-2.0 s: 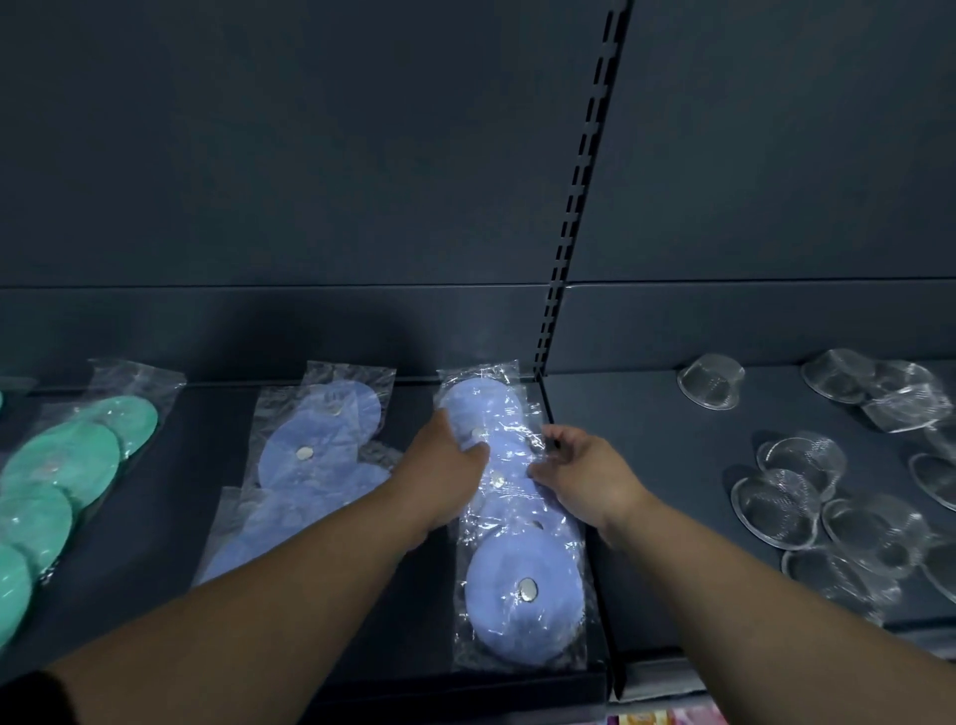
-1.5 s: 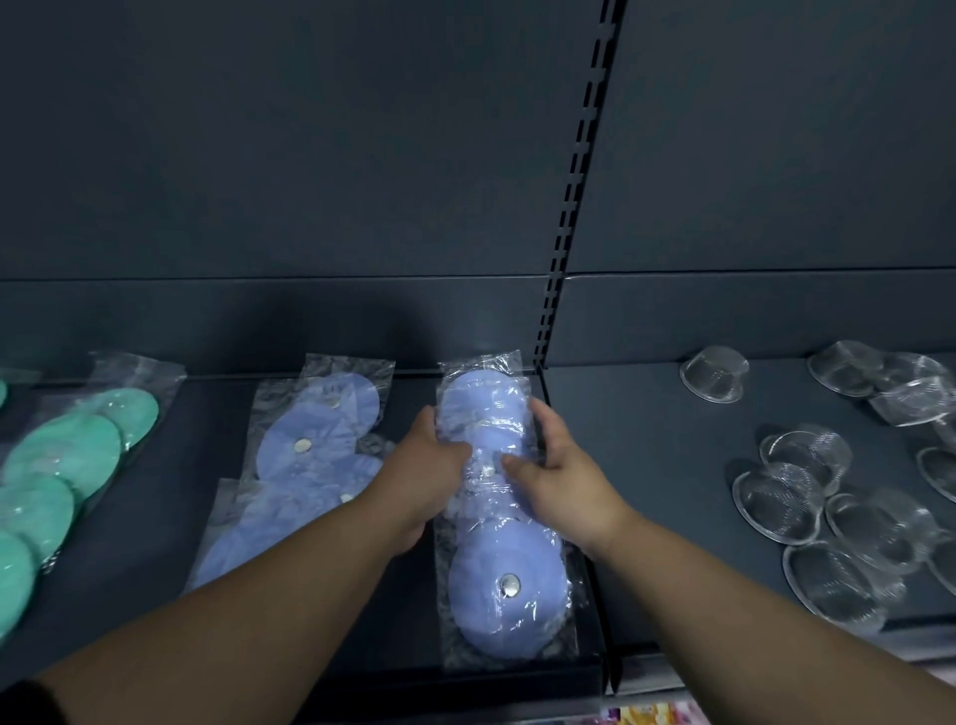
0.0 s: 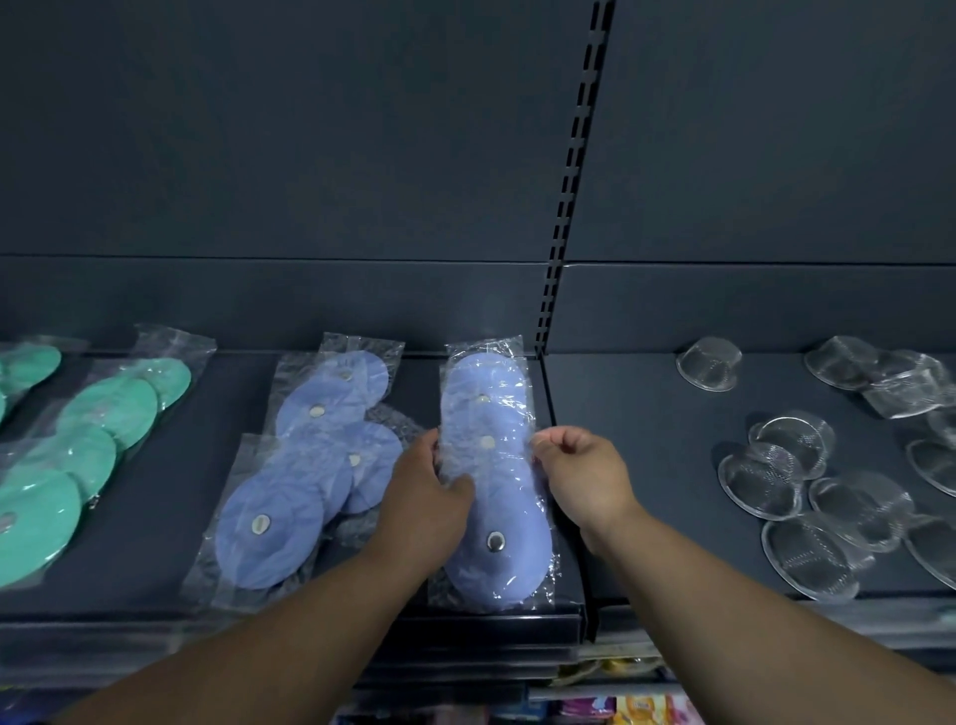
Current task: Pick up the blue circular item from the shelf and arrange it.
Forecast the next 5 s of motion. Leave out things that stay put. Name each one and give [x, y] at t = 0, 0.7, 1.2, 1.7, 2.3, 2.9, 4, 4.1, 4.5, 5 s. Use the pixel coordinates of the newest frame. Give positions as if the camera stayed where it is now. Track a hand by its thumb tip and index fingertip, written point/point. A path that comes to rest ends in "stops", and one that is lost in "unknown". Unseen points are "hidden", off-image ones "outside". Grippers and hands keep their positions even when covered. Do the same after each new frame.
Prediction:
row of wrapped blue discs: [491, 475] [496, 473] [497, 474] [498, 475] [502, 477] [508, 461] stops
left hand: [462, 471]/[454, 427] [473, 483]/[444, 422] [490, 525]/[467, 469] [465, 436]/[444, 396] [494, 410]/[476, 374] [287, 474]/[271, 433] [259, 479]/[263, 470] [265, 491]/[269, 478] [246, 505]/[251, 469] [260, 507]/[267, 453]
right hand: [537, 440]/[529, 449] [532, 436]/[546, 431] [517, 513]/[536, 485] [523, 447]/[535, 402] [521, 430]/[521, 403] [370, 490]/[377, 432] [357, 455]/[406, 441] [355, 444]/[406, 432] [335, 426]/[354, 395] [308, 468]/[352, 440]

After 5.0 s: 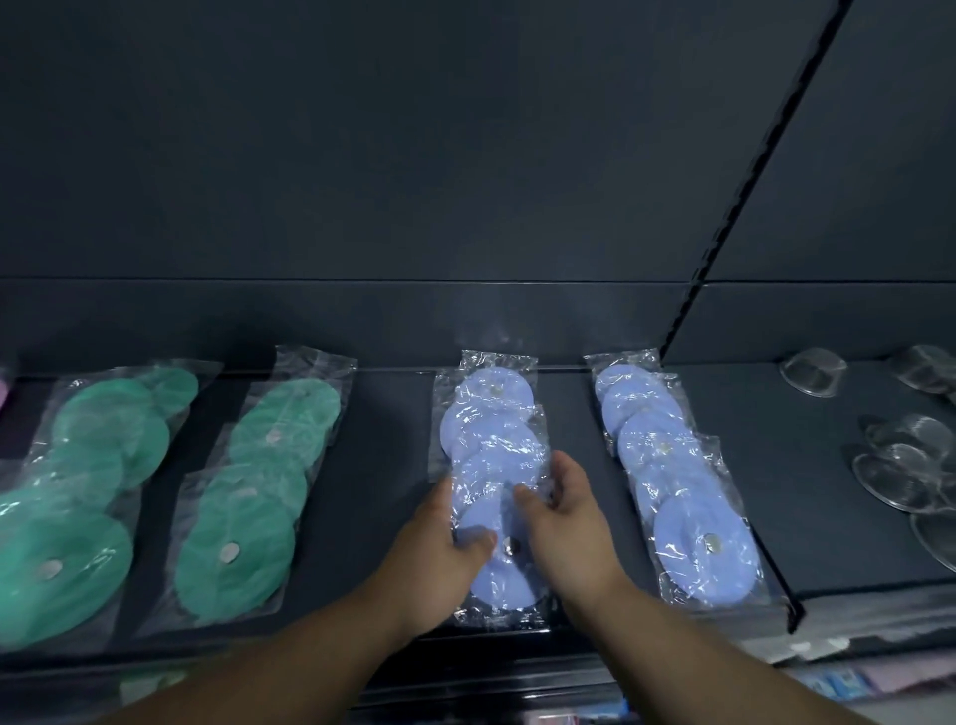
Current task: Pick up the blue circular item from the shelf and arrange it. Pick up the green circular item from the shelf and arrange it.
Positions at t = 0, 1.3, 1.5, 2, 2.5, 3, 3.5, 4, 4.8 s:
row of wrapped blue discs: [494, 478] [510, 482] [511, 482] [514, 483] [517, 481] [519, 479] [521, 482] [518, 483] [517, 465]
left hand: [492, 524]/[487, 471] [512, 435]/[506, 416] [510, 438]/[503, 408] [501, 411]/[486, 379] [485, 414]/[480, 384] [495, 513]/[478, 454] [499, 539]/[477, 501] [502, 538]/[468, 467] [236, 570]/[193, 497]
right hand: [513, 484]/[535, 455] [521, 432]/[525, 412] [527, 427]/[536, 394] [524, 430]/[516, 397] [538, 432]/[536, 398] [541, 506]/[559, 458] [552, 520]/[577, 464] [538, 529]/[564, 475] [237, 562]/[267, 475]

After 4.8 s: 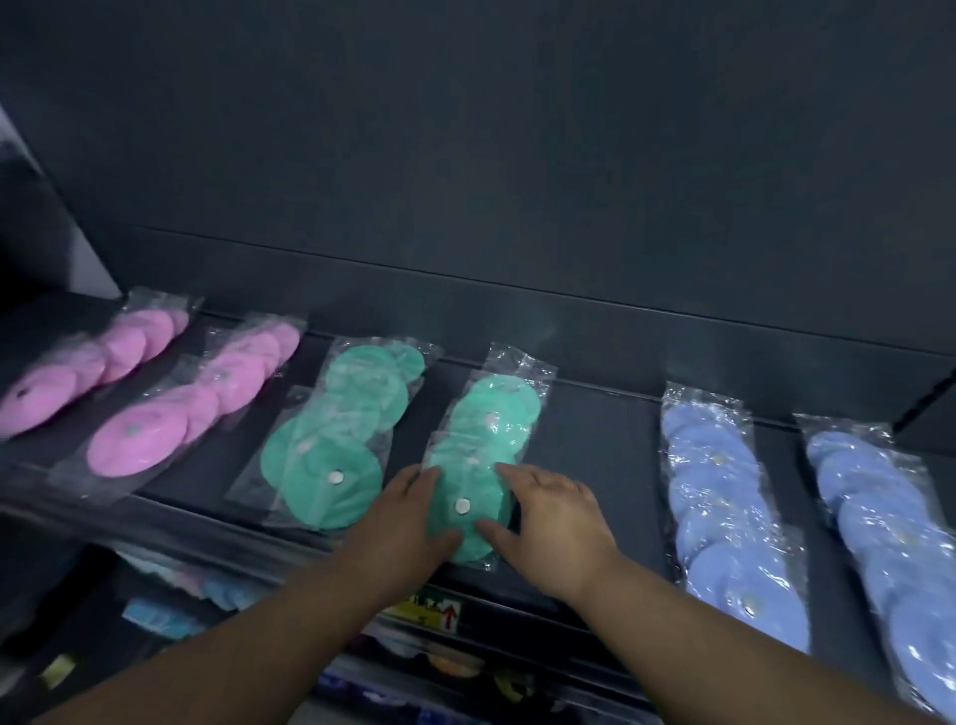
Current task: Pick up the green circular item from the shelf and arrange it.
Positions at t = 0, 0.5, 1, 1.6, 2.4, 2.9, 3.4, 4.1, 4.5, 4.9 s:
row of wrapped green discs: [481, 457] [490, 462] [491, 463] [534, 477] [533, 483] [535, 470] [529, 455] stops
single wrapped green disc: [332, 480] [332, 480] [332, 480] [332, 480] [332, 480] [332, 480] [332, 480] [368, 487] [490, 526] [536, 548]
left hand: [466, 521]/[435, 452] [492, 474]/[441, 418] [481, 415]/[438, 386] [518, 443]/[532, 404] [511, 446]/[498, 407] [526, 467]/[494, 417] [416, 428]/[405, 382] [314, 438]/[322, 385] [436, 466]/[440, 425] [505, 497]/[499, 445]
right hand: [475, 514]/[495, 450] [498, 505]/[529, 428] [517, 445]/[552, 408] [541, 458]/[576, 414] [564, 463]/[584, 431] [542, 475]/[571, 426] [481, 451]/[489, 404] [352, 480]/[397, 433] [500, 488]/[505, 490] [556, 504]/[575, 503]

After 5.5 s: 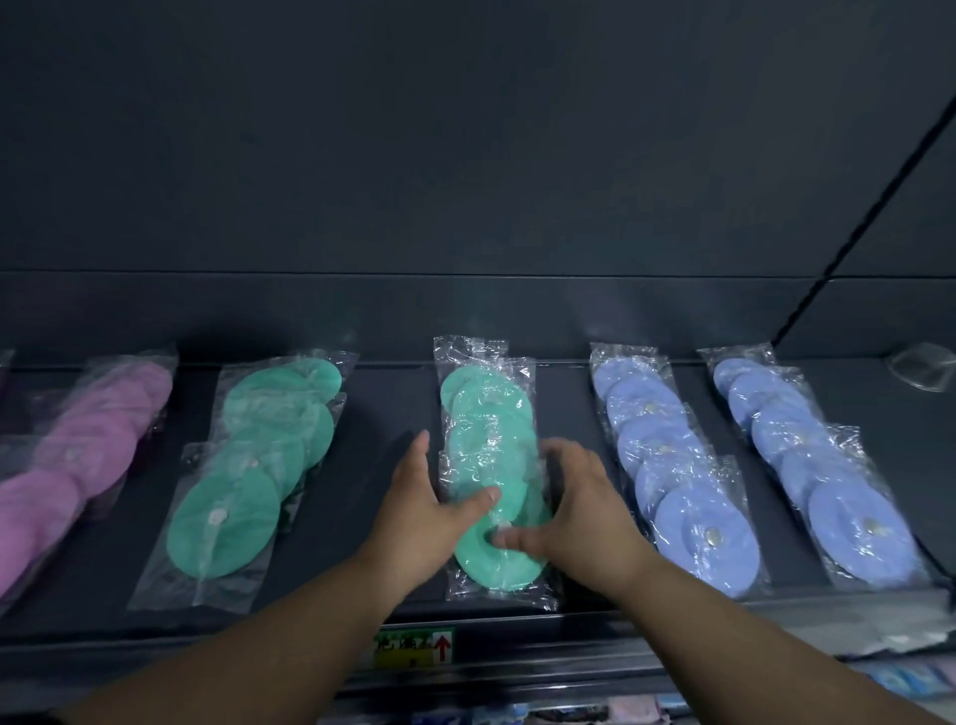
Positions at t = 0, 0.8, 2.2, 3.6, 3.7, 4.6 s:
left hand: [498, 490]/[424, 422] [480, 421]/[464, 405] [489, 462]/[462, 413] [494, 513]/[456, 445] [497, 529]/[458, 448] [468, 520]/[435, 450]
right hand: [484, 546]/[529, 451] [508, 417]/[500, 400] [502, 470]/[501, 427] [532, 523]/[546, 463] [538, 527]/[547, 465] [504, 524]/[507, 451]

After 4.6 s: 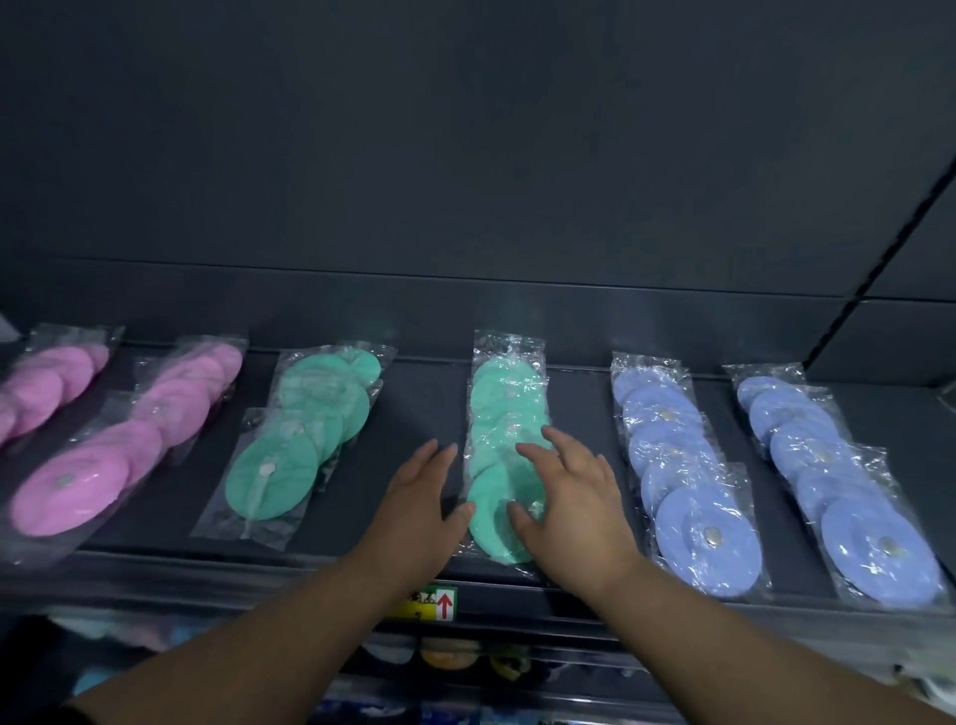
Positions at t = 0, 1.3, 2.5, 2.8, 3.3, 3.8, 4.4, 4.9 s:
row of wrapped green discs: [305, 426] [296, 431] [320, 433] [309, 432] [316, 426] [331, 428] [331, 439] [328, 442]
left hand: [473, 493]/[450, 430] [261, 468]/[264, 418] [288, 427]/[280, 402] [276, 425]/[271, 405] [295, 407]/[290, 384] [323, 411]/[320, 394] [328, 417]/[319, 398] [283, 466]/[266, 426]
right hand: [505, 498]/[514, 436] [263, 474]/[332, 423] [305, 447]/[365, 407] [289, 449]/[342, 402] [292, 430]/[345, 382] [303, 424]/[353, 382] [308, 436]/[338, 399] [322, 472]/[370, 445]

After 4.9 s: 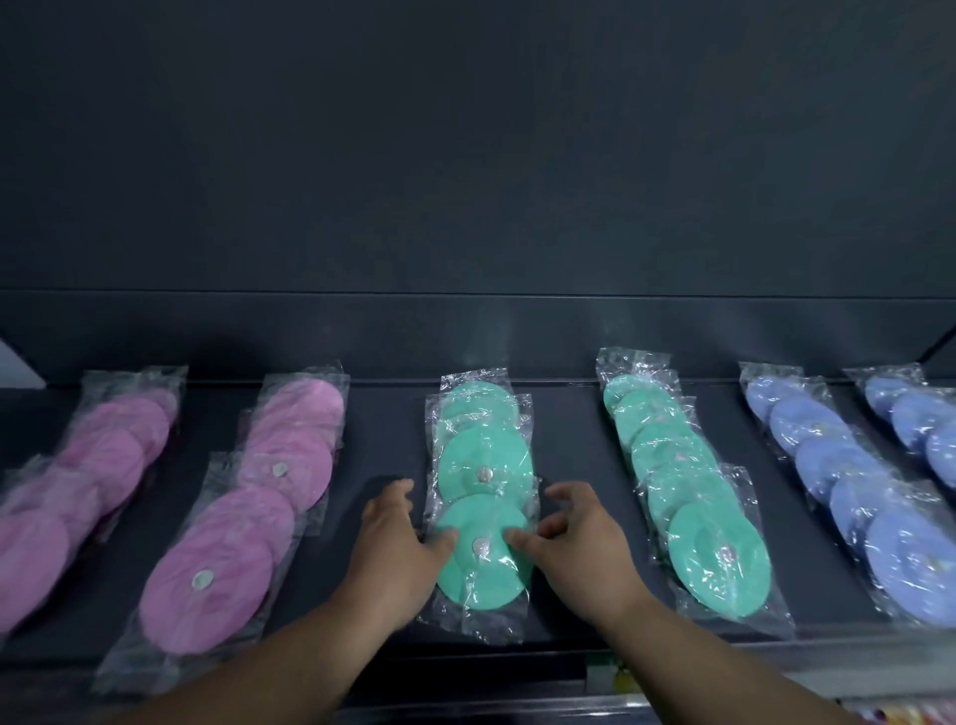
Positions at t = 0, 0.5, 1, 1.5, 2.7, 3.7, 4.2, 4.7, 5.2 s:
row of wrapped green discs: [482, 490] [483, 471] [486, 497] [481, 497] [482, 494] stops
left hand: [451, 527]/[407, 477] [460, 483]/[424, 439] [470, 523]/[448, 473] [476, 502]/[438, 446] [469, 407]/[462, 401] [457, 503]/[454, 488] [455, 492]/[461, 488] [463, 527]/[440, 470] [464, 523]/[425, 463]
right hand: [506, 532]/[543, 493] [506, 492]/[524, 462] [503, 531]/[522, 484] [481, 514]/[511, 452] [491, 417]/[507, 398] [493, 529]/[526, 481] [502, 531]/[534, 486] [491, 537]/[509, 490] [513, 496]/[543, 448]

